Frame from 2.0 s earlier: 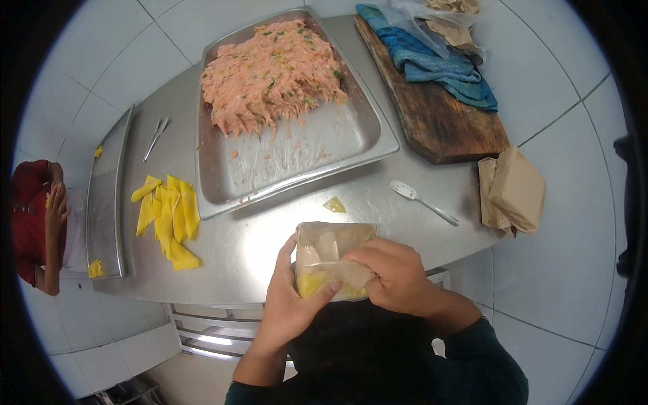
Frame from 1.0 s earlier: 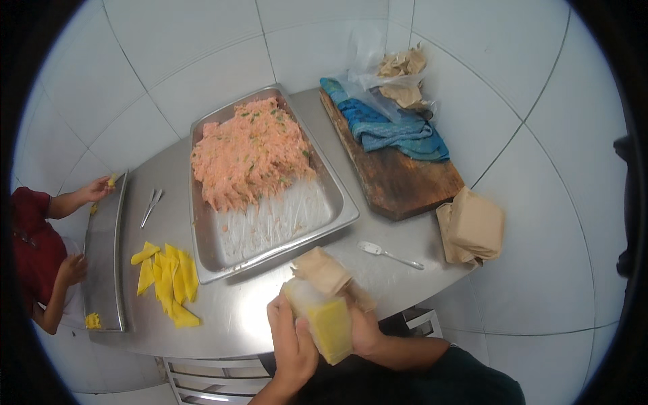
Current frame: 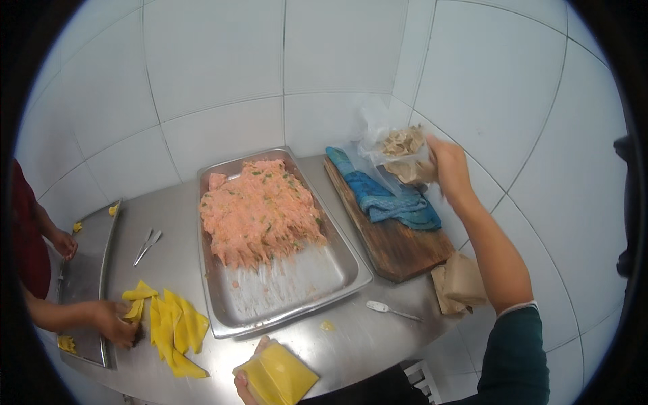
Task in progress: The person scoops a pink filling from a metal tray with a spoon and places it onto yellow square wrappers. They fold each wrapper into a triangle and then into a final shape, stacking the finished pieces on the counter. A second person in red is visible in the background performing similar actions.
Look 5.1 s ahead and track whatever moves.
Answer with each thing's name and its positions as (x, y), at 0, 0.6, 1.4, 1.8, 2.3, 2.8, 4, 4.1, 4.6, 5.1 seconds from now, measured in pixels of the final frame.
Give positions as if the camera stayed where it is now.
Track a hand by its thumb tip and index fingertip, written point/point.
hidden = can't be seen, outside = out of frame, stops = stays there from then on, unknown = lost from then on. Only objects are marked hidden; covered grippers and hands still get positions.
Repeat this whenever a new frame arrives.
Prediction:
stack of yellow wrappers: (278, 375) (284, 376) (303, 370) (301, 372) (308, 370) (309, 375) (279, 369) (272, 366) (252, 371) (270, 364)
clear plastic bag: (273, 372) (276, 370) (303, 368) (300, 369) (326, 363) (306, 357) (349, 336) (354, 334) (416, 276) (412, 185)
left hand: (233, 373)/(247, 350) (293, 389)/(260, 342) (320, 397)/(295, 361) (315, 394)/(301, 365) (296, 377)/(294, 360) (285, 355)/(276, 344) (255, 377)/(267, 358) (239, 374)/(261, 356) (219, 372)/(236, 353) (259, 365)/(250, 359)
right hand: (430, 139)/(431, 159) (428, 197)/(422, 168) (321, 383)/(316, 361) (313, 385)/(313, 376) (349, 371)/(348, 353) (324, 361)/(313, 340) (377, 311)/(371, 314) (388, 308)/(382, 311) (481, 277)/(483, 278) (479, 203)/(481, 195)

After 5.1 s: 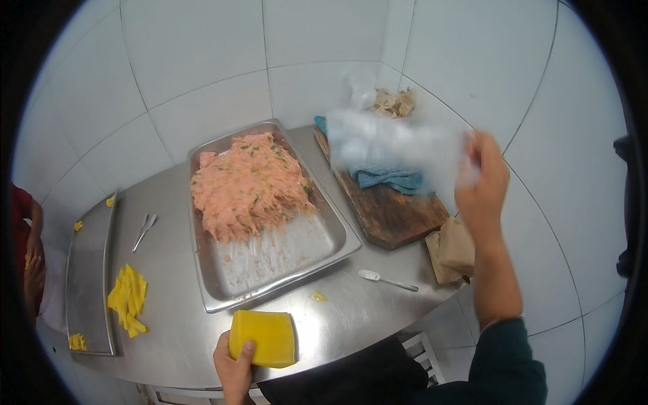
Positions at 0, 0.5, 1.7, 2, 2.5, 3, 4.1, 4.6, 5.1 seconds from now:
stack of yellow wrappers: (263, 338) (268, 341) (380, 333) (487, 346) (456, 335) (449, 328) (282, 347) (331, 338) (304, 338)
clear plastic bag: (397, 147) (367, 90) hidden hidden hidden hidden (375, 94) stops
left hand: (251, 339)/(245, 334) (260, 345)/(250, 336) (367, 350)/(355, 316) (391, 343)/(380, 306) (355, 336)/(354, 315) (341, 331)/(344, 320) (236, 329)/(278, 288) (343, 363)/(324, 295) (291, 349)/(288, 336)
right hand: (470, 165)/(472, 156) (396, 96)/(392, 89) (386, 342)/(395, 329) (487, 318)/(458, 332) (464, 314)/(451, 318) (446, 308)/(442, 323) (297, 383)/(270, 332) (321, 295)/(272, 297) (326, 293)/(281, 299)

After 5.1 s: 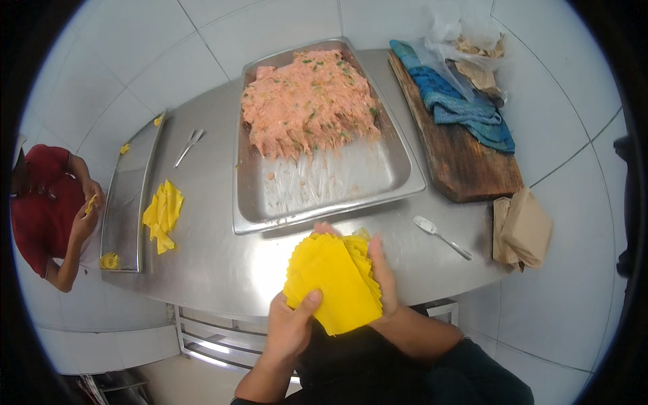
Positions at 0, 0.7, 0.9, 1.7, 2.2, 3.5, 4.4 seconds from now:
stack of yellow wrappers: (334, 281) (326, 268) stops
flat metal spoon: (441, 237) (433, 234) (432, 232) (356, 282) (412, 221) (339, 134) (323, 269)
single yellow wrapper: hidden hidden hidden (329, 289) (286, 267) (304, 273) (315, 271)
left hand: (315, 291)/(318, 274) (351, 304)/(347, 288) (341, 299)/(336, 293) (330, 291)/(329, 291) (245, 262)/(264, 244) (258, 262)/(281, 246) (256, 261)/(285, 242)
right hand: (372, 235)/(320, 231) (433, 245)/(440, 237) (436, 238)/(440, 236) (339, 293)/(348, 291) (412, 241)/(401, 210) (351, 146)/(343, 140) (350, 282)/(323, 263)

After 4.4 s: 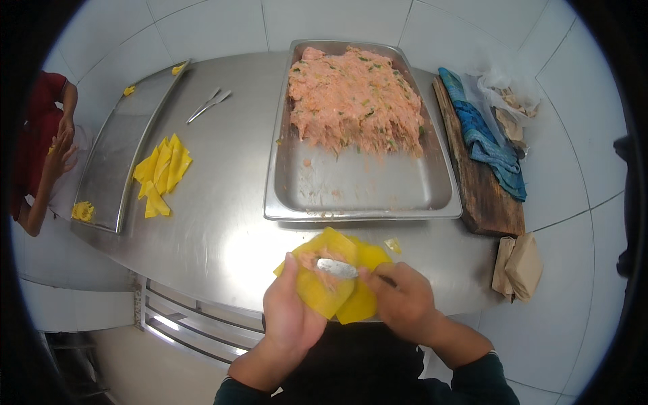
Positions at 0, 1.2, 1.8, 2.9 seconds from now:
flat metal spoon: (354, 272) (410, 295) (438, 238) (385, 134)
single yellow wrapper: (322, 271) (334, 298) (184, 179) (184, 179)
single yellow wrapper: hidden hidden (372, 284) (289, 262)
left hand: (283, 252)/(317, 237) (371, 311)/(370, 284) (322, 275)/(322, 243) (262, 265)/(280, 242)
right hand: (377, 290)/(362, 267) (392, 298)/(392, 278) (436, 261)/(432, 238) (405, 148)/(395, 140)

